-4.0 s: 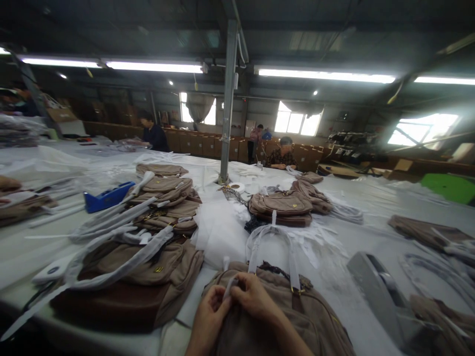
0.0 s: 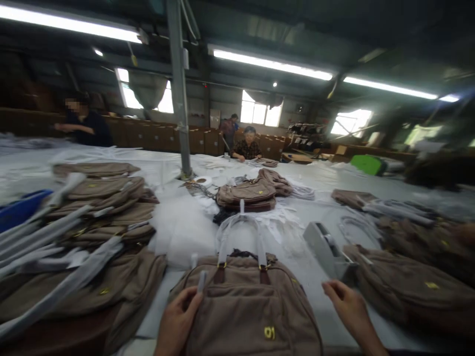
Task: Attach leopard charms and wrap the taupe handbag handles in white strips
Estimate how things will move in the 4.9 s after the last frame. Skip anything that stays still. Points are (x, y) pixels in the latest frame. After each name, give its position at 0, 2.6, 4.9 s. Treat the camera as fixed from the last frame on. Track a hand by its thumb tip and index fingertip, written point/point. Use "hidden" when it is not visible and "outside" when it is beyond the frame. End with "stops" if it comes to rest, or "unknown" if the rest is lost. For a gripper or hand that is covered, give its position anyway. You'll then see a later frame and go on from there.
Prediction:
right hand: (320, 285)/(319, 291) (205, 291)/(205, 298) (217, 278)/(209, 280)

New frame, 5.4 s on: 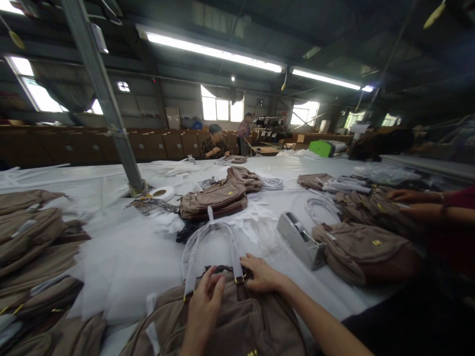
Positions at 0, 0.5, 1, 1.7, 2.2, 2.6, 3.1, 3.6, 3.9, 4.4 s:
taupe handbag with white-wrapped handles: (219, 321) (223, 320) (226, 314) (225, 309) (207, 341) stops
leopard charm with gold ring: (247, 273) (241, 273) (238, 279) (231, 288) (225, 296) (233, 298) (241, 298) hidden hidden hidden
clear plastic strip: hidden hidden hidden hidden hidden hidden (283, 238) (284, 243) (288, 242) (309, 231)
left hand: (220, 281)/(213, 269) (235, 263)/(233, 264) (236, 265)/(232, 262) (234, 267)/(229, 261) (235, 265)/(231, 262) (235, 278)/(231, 273) (243, 299)/(239, 287) (257, 265)/(256, 252) (292, 261)/(288, 236) (291, 253)/(288, 239)
right hand: (251, 283)/(240, 272) (245, 272)/(242, 269) (246, 289)/(243, 278) (233, 300)/(228, 290) (244, 319)/(244, 317) (293, 255)/(281, 252) (285, 233)/(281, 234) (285, 241)/(285, 243) (288, 239)/(286, 241) (315, 227)/(313, 230)

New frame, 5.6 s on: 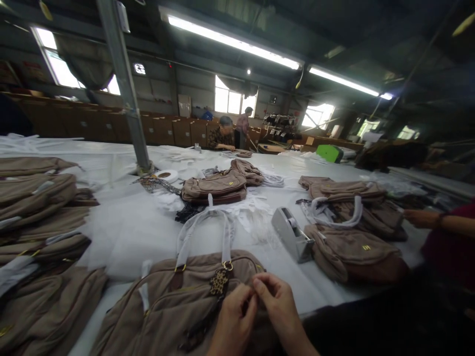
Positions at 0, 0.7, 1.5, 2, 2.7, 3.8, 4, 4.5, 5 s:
leopard charm with gold ring: (219, 283) (219, 275) (217, 275) (221, 275) (224, 276) (220, 271) (215, 274) (216, 279) (218, 280)
clear plastic strip: (252, 284) (240, 278) (234, 275) (231, 275) (229, 274) stops
left hand: (258, 293)/(260, 308) (225, 276)/(226, 271) (223, 276)/(224, 270) (225, 286)/(222, 279) (223, 294)/(223, 285) (220, 264)/(218, 271) (218, 261)/(216, 268) (223, 268)/(224, 273) (227, 265)/(223, 277)
right hand: (254, 280)/(251, 284) (246, 280)/(242, 285) (240, 276)/(237, 283) (237, 276)/(234, 282) (237, 273)/(234, 279) stops

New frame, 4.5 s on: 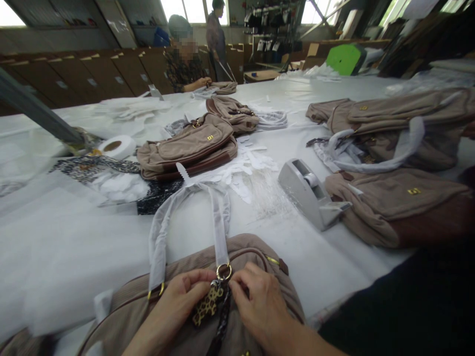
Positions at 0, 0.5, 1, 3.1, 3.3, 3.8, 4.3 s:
leopard charm with gold ring: (208, 303) (211, 311) (218, 313) (220, 303) (229, 299) (235, 289) (230, 291)
clear plastic strip: (225, 282) (225, 283) (225, 284) (225, 286) (233, 273) (238, 261) (232, 264)
left hand: (218, 280)/(222, 279) (221, 282)/(221, 290) (223, 286)/(219, 287) (207, 279)/(214, 284) (223, 276)/(226, 274) (228, 273)/(232, 274) (224, 269)/(232, 270)
right hand: (237, 281)/(233, 291) (240, 283)/(232, 290) (236, 283)/(232, 291) (232, 292)/(233, 302) (241, 271)/(238, 278) (251, 252)/(246, 260) (242, 258)/(238, 268)

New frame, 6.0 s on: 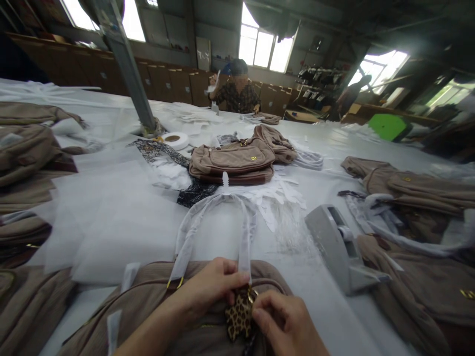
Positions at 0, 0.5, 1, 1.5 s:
leopard charm with gold ring: (240, 316) (241, 327) (237, 331) (241, 326)
clear plastic strip: (252, 296) (250, 298) (243, 297) (242, 290)
left hand: (253, 271)/(248, 285) (243, 301)/(238, 295) (239, 300)/(242, 290) (238, 293)/(238, 296)
right hand: (255, 312)/(255, 324) (256, 304)/(258, 318) (254, 302)/(252, 314) (248, 292)/(246, 305)

